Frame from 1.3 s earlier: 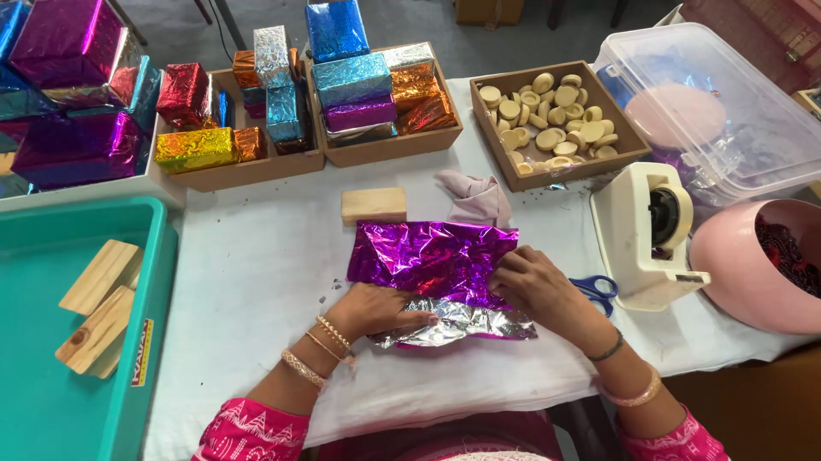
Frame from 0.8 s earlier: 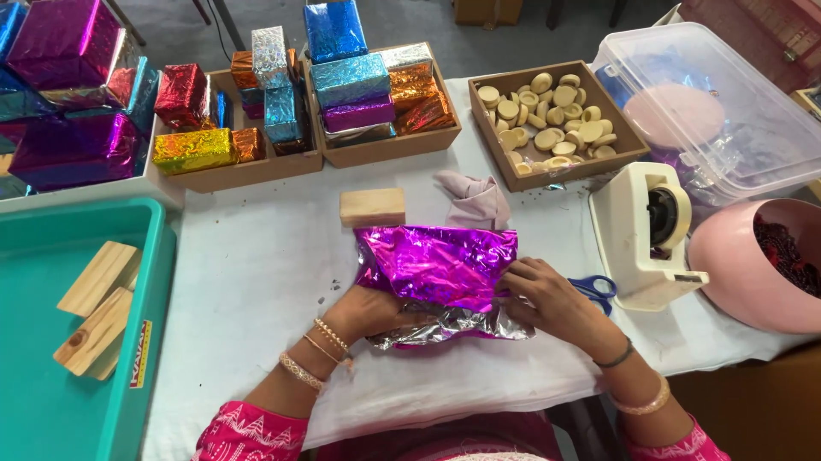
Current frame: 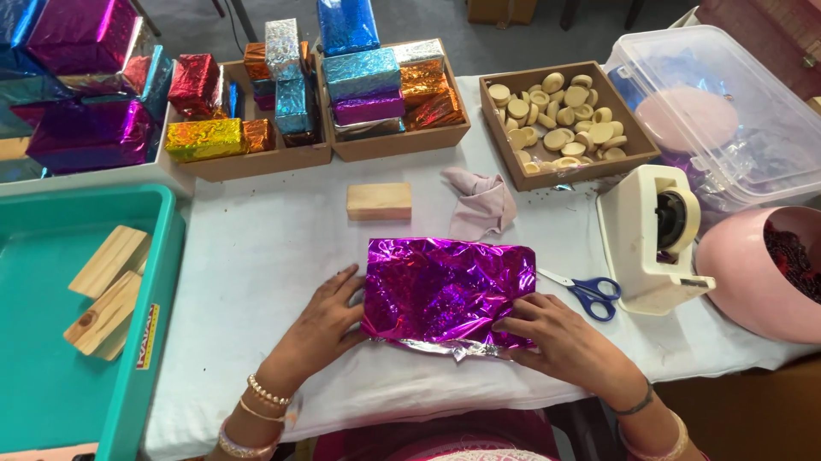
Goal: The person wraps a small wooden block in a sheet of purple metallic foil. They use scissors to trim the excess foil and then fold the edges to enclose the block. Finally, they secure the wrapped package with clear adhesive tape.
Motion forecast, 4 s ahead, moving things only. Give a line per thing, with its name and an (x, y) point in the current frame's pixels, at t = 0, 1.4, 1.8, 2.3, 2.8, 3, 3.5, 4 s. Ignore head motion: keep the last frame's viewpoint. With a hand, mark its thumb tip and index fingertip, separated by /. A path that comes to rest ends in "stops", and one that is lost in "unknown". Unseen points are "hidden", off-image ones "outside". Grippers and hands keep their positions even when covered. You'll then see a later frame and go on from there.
left hand: (373, 335)/(382, 301) (421, 326)/(451, 301) (423, 328)/(446, 285) (422, 325)/(446, 282) (419, 328)/(455, 286) stops
right hand: (504, 357)/(501, 330) (492, 279)/(494, 251) (524, 275)/(515, 251) (530, 275)/(515, 245) (525, 280)/(513, 252) (519, 265)/(511, 246) (522, 266)/(522, 243) (536, 248)/(520, 241)

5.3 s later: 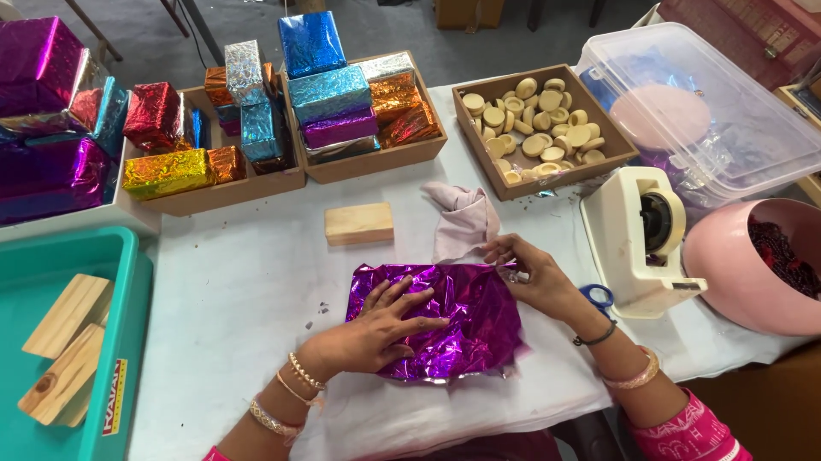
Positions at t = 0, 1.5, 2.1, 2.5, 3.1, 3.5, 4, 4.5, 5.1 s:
left hand: (414, 356)/(450, 324) (408, 355)/(447, 326) (347, 264)/(364, 244) (380, 274)/(385, 261) (324, 271)/(329, 266) (363, 356)/(353, 326) (387, 381)/(385, 369) (387, 404)/(380, 386) (430, 384)/(432, 367)
right hand: (492, 282)/(487, 250) (440, 295)/(430, 283) (423, 315)/(411, 286) (424, 320)/(409, 286) (425, 325)/(398, 286) (421, 324)/(399, 292) (422, 323)/(401, 288) (425, 326)/(402, 293) (429, 325)/(401, 292)

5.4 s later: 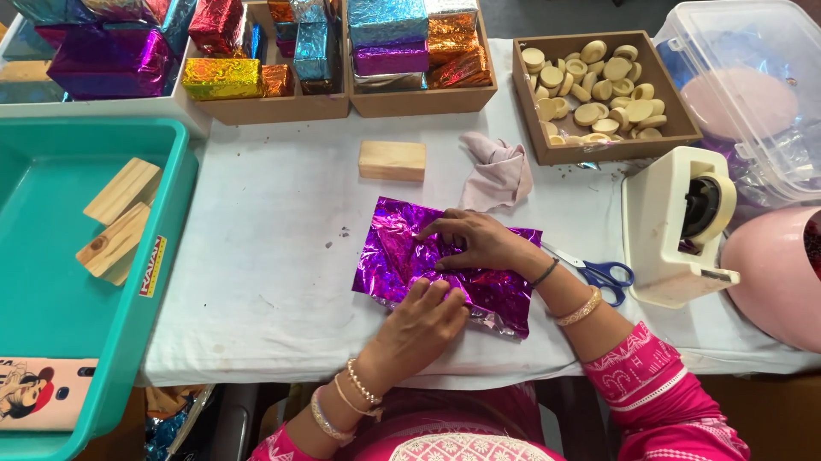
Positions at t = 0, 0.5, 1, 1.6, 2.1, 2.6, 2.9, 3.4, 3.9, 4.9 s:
blue-handled scissors: (593, 271) (593, 271) (593, 271) (593, 271) (593, 271) (574, 271) (578, 276) (589, 279) (580, 295) (576, 310)
left hand: (451, 320)/(454, 310) (447, 373)/(450, 359) (389, 292)/(398, 253) (461, 193)/(465, 198) (473, 237)/(487, 229) (488, 231)/(486, 220) (487, 232)/(480, 222) (484, 245)/(484, 230) (486, 243)/(484, 234) (486, 255)/(486, 244)
right hand: (438, 271)/(418, 237) (441, 282)/(418, 238) (449, 305)/(415, 240) (452, 315)/(421, 250) (508, 268)/(522, 249) (596, 283)/(586, 262) (599, 307)/(587, 267) (591, 312)/(582, 268) (592, 333)/(564, 309) (611, 350)/(560, 344)

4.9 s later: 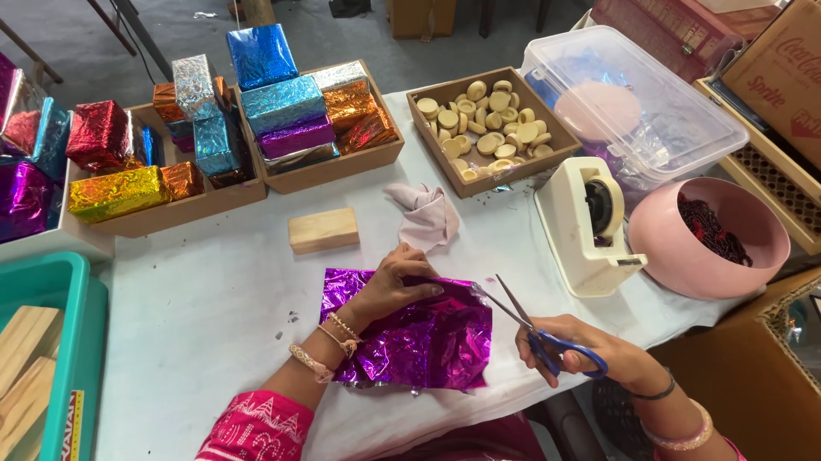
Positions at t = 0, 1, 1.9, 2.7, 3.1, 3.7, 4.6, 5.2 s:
blue-handled scissors: (536, 333) (520, 324) (500, 311) (491, 305) (490, 304) (481, 300) (477, 294) (468, 294)
left hand: (441, 294)/(438, 284) (446, 305)/(441, 293) (446, 305)/(441, 294) (447, 305)/(440, 292) (448, 304)/(441, 291) (449, 302)/(442, 288) (432, 287)/(441, 258) (414, 296)/(405, 277)
right hand: (576, 360)/(530, 362) (544, 369)/(518, 347) (526, 351)/(516, 337) (513, 342)/(516, 331) (515, 341)/(518, 330) (499, 332)/(512, 324) (483, 321)/(498, 314) (480, 323)/(494, 318)

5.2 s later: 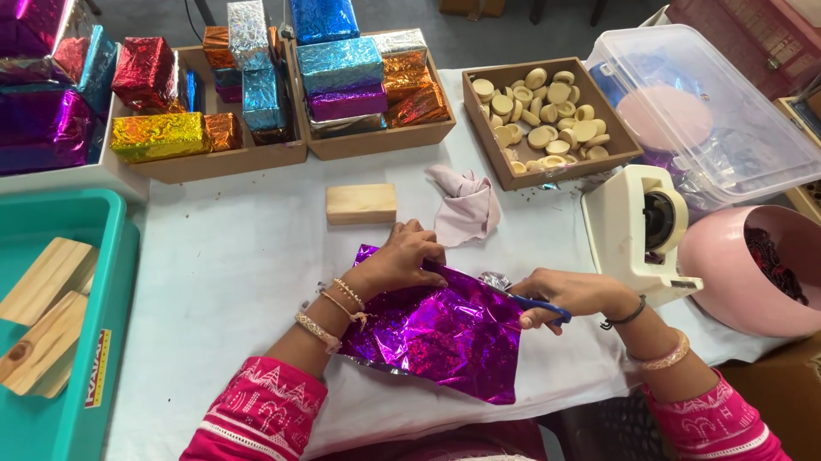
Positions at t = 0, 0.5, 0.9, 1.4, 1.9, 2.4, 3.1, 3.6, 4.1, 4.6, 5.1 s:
blue-handled scissors: (513, 298) (505, 291) (501, 288) (496, 286) (490, 286) (485, 284) (488, 283) (488, 282) (487, 278) (483, 282) (477, 278)
left hand: (444, 288)/(437, 267) (445, 290)/(437, 269) (446, 290)/(436, 268) (446, 290)/(439, 267) (448, 289)/(442, 266) (449, 290)/(442, 269) (441, 281)/(448, 243) (441, 278)/(449, 244) (442, 275)/(448, 242) (444, 280)/(453, 248) (450, 281)/(459, 249)
right hand: (518, 329)/(529, 324) (511, 322)/(526, 315) (505, 318)/(519, 313) (499, 316)/(506, 312) (500, 313)/(505, 313) (488, 315)/(497, 310) (501, 309)/(501, 307) (506, 306)/(508, 308) (508, 299)/(490, 305) (499, 308)/(496, 305) (483, 307)/(468, 301)

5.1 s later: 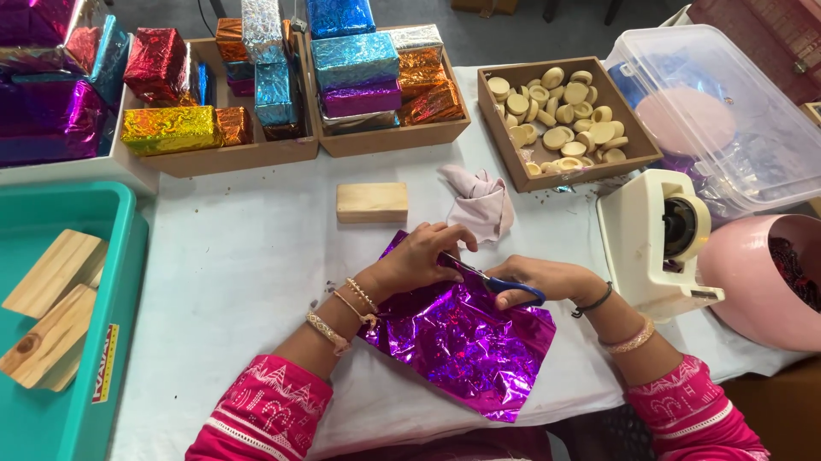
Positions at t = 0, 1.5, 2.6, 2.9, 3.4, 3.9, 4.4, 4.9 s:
purple metallic foil sheet: (459, 328) (446, 331) (445, 335) (451, 334) (443, 336) (448, 332) (441, 306) (382, 258)
blue-handled scissors: (489, 279) (485, 276) (485, 271) (484, 271) (483, 270) (495, 261) (558, 223) (567, 223)
left hand: (461, 281)/(471, 249) (434, 259)/(451, 211) (445, 265)/(462, 205) (448, 272)/(464, 191) (452, 273)/(470, 184) (456, 274)/(463, 181) (428, 236)/(442, 171) (355, 195)/(357, 178)
right hand: (495, 309)/(479, 301) (491, 307)/(484, 301) (496, 302)/(492, 298) (493, 300)/(492, 299) (493, 302)/(494, 298) (493, 287)/(497, 284) (525, 244)/(565, 213) (535, 231)/(575, 208)

